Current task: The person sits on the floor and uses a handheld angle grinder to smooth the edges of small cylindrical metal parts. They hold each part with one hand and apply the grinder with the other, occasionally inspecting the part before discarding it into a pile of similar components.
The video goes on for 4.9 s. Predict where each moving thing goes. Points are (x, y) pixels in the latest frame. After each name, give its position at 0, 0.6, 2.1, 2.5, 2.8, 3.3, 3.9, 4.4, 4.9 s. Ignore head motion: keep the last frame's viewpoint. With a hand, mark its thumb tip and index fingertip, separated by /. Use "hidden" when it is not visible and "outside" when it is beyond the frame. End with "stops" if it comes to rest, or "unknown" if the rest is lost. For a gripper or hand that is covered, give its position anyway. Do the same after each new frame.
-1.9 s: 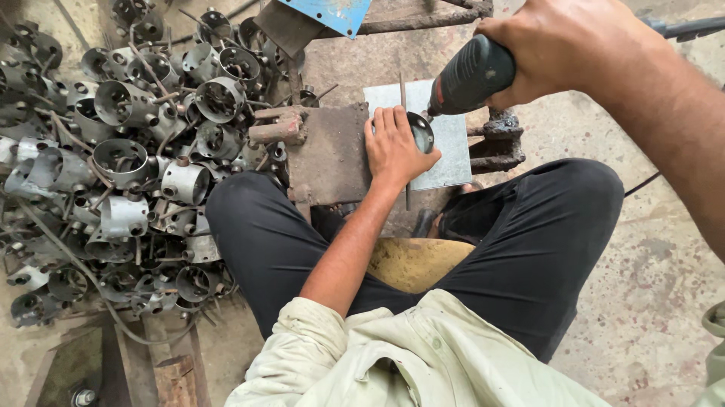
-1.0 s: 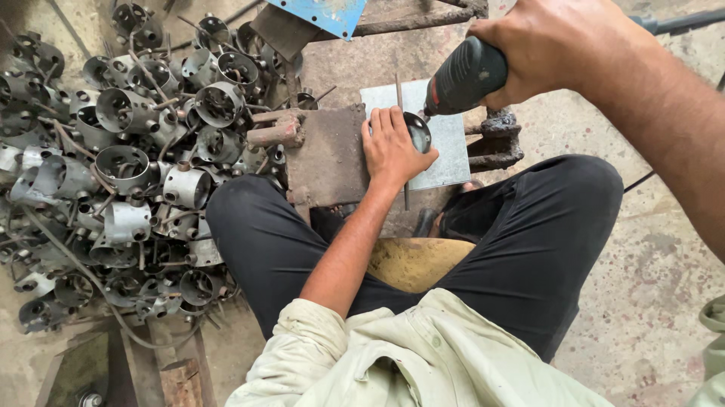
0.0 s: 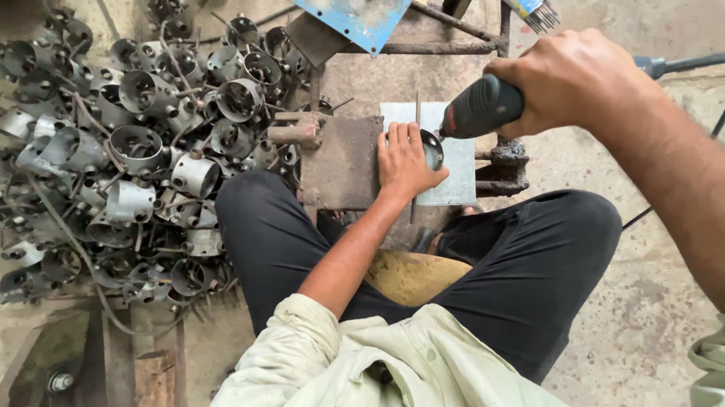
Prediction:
dark corded power drill: (481, 107) (484, 101) (482, 99) (484, 98) (487, 101) (481, 95) (488, 94) (543, 113) (539, 191)
round metal box with rod: (420, 151) (419, 148) (419, 145) (418, 145) (419, 145) (419, 144) (419, 144) (411, 136) (403, 136)
left hand: (442, 168)/(411, 122) (441, 165)/(412, 123) (442, 165)/(411, 119) (441, 164)/(410, 118) (443, 164)/(412, 119) (444, 161)/(412, 116) (443, 161)/(411, 115) (454, 143)/(406, 89) (529, 205)/(522, 156)
right hand: (510, 126)/(509, 78) (509, 114)/(508, 72) (524, 126)/(502, 69) (539, 104)/(490, 60) (543, 108)/(496, 61) (509, 113)/(501, 62) (521, 116)/(519, 62) (571, 149)/(566, 86) (558, 221)/(593, 165)

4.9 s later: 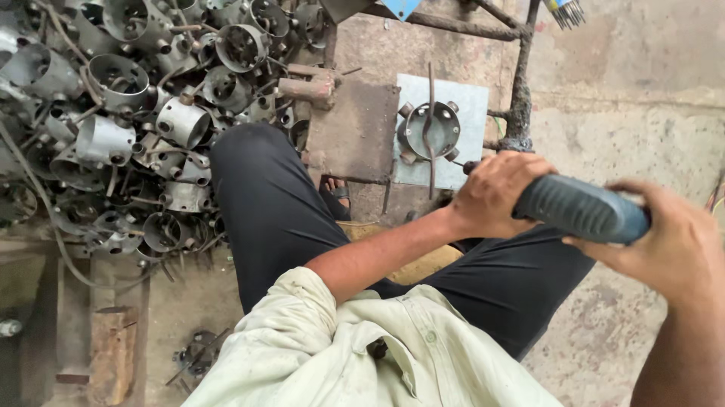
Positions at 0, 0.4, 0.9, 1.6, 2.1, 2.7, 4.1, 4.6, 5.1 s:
dark corded power drill: (561, 203) (559, 208) (559, 191) (557, 191) (550, 149) (544, 148) (537, 151) stops
round metal box with rod: (432, 130) (432, 130) (449, 130) (448, 125) (451, 129) (451, 131) (456, 130) (453, 132) (451, 133)
left hand: (546, 216)/(553, 166) (537, 229)/(559, 179) (459, 171)/(469, 95) (461, 157)/(461, 94) (461, 150)/(457, 98) (449, 118)/(460, 101) (473, 136)/(459, 112) (455, 120)/(457, 107) (453, 118)/(456, 107)
right hand: (574, 237)/(621, 186) (570, 249)/(602, 220) (570, 226)/(601, 187) (570, 226)/(600, 193) (570, 182)/(578, 126) (567, 186)/(572, 131) (569, 187)/(576, 136) (555, 180)/(575, 138) (556, 179)/(572, 137)

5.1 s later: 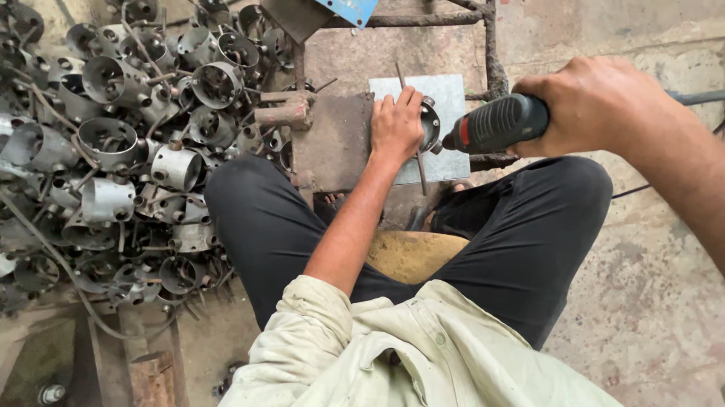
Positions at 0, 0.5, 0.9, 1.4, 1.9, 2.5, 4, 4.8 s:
dark corded power drill: (498, 124) (490, 129) (495, 122) (492, 123) (491, 127) (488, 120) (489, 112) (488, 109)
left hand: (419, 111)/(419, 100) (422, 108)/(421, 98) (418, 107)/(421, 96) (416, 106)/(419, 95) (417, 106)/(419, 95) (415, 105)/(418, 93) (412, 100)/(419, 83) (417, 96)/(420, 79)
right hand: (521, 152)/(528, 108) (512, 155)/(522, 111) (516, 150)/(523, 110) (513, 149)/(517, 107) (512, 154)/(523, 108) (513, 145)/(516, 101) (542, 124)/(500, 68) (522, 142)/(505, 70)

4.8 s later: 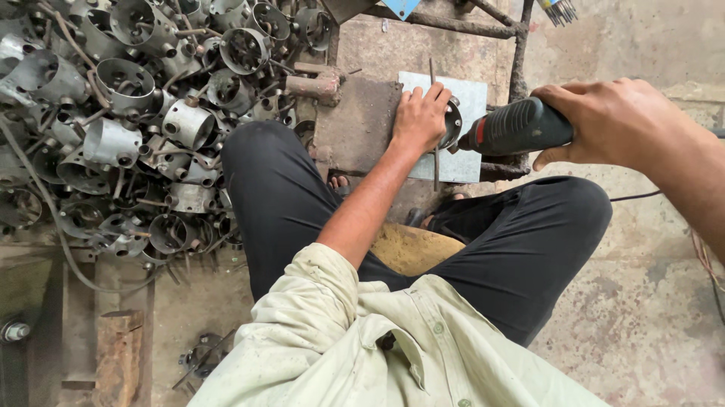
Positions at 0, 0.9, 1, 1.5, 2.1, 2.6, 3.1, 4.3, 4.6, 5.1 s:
dark corded power drill: (515, 128) (542, 124) (562, 124) (610, 165) (546, 158) (557, 164) (563, 178) (543, 164) (539, 152) (535, 151)
left hand: (442, 108)/(447, 93) (443, 110)/(447, 96) (447, 112)/(445, 95) (415, 120)/(415, 125) (509, 196)/(501, 132) (542, 196)/(543, 133) (548, 207)/(555, 143) (440, 157)/(432, 99) (440, 160)/(430, 101) (439, 161)/(426, 102)
right hand: (542, 163)/(538, 94) (568, 155)/(570, 94) (589, 163)/(592, 100) (633, 202)/(641, 143) (569, 192)/(582, 136) (568, 194)/(603, 151) (577, 218)/(596, 180) (550, 198)/(581, 151) (546, 185)/(577, 139) (544, 184)/(572, 135)

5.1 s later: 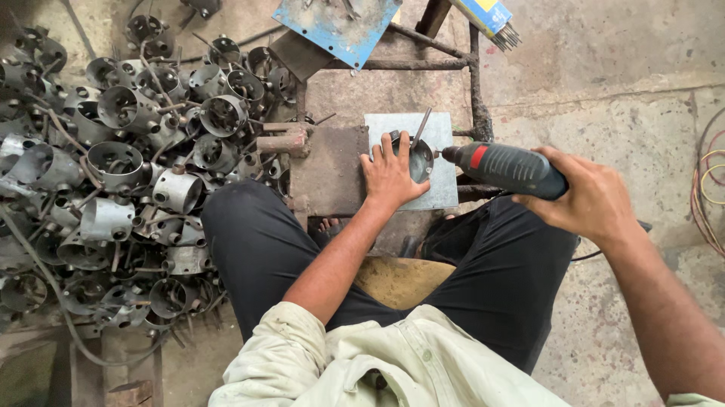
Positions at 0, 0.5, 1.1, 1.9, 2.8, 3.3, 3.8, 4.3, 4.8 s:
dark corded power drill: (506, 168) (480, 131) (484, 128) (479, 126) stops
right hand: (520, 199)/(539, 148) (494, 163)/(500, 117) (497, 154)/(505, 112) (493, 152)/(506, 111) (496, 151)/(511, 112) (492, 147)/(507, 108) (496, 148)/(508, 110) (495, 147)/(507, 107) (496, 152)/(503, 111)

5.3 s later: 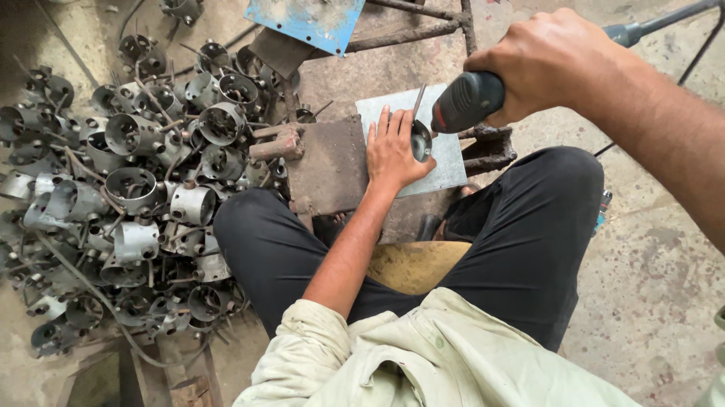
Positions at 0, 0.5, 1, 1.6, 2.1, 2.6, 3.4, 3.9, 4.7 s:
dark corded power drill: (467, 103) (468, 98) (466, 96) (468, 95) (467, 90) (459, 89) (503, 65) (507, 134) (499, 126)
left hand: (429, 158)/(409, 108) (429, 158)/(409, 109) (428, 156)/(408, 107) (428, 156)/(406, 106) (429, 151)/(404, 104) (430, 152)/(406, 102) (431, 141)/(393, 100) (429, 165)/(413, 111) (429, 150)/(403, 108)
right hand: (496, 115)/(482, 74) (491, 116)/(488, 74) (492, 125)/(487, 72) (523, 91)/(461, 55) (504, 104)/(478, 61) (481, 106)/(478, 64) (530, 98)/(527, 28) (541, 155)/(528, 98) (531, 148)/(522, 98)

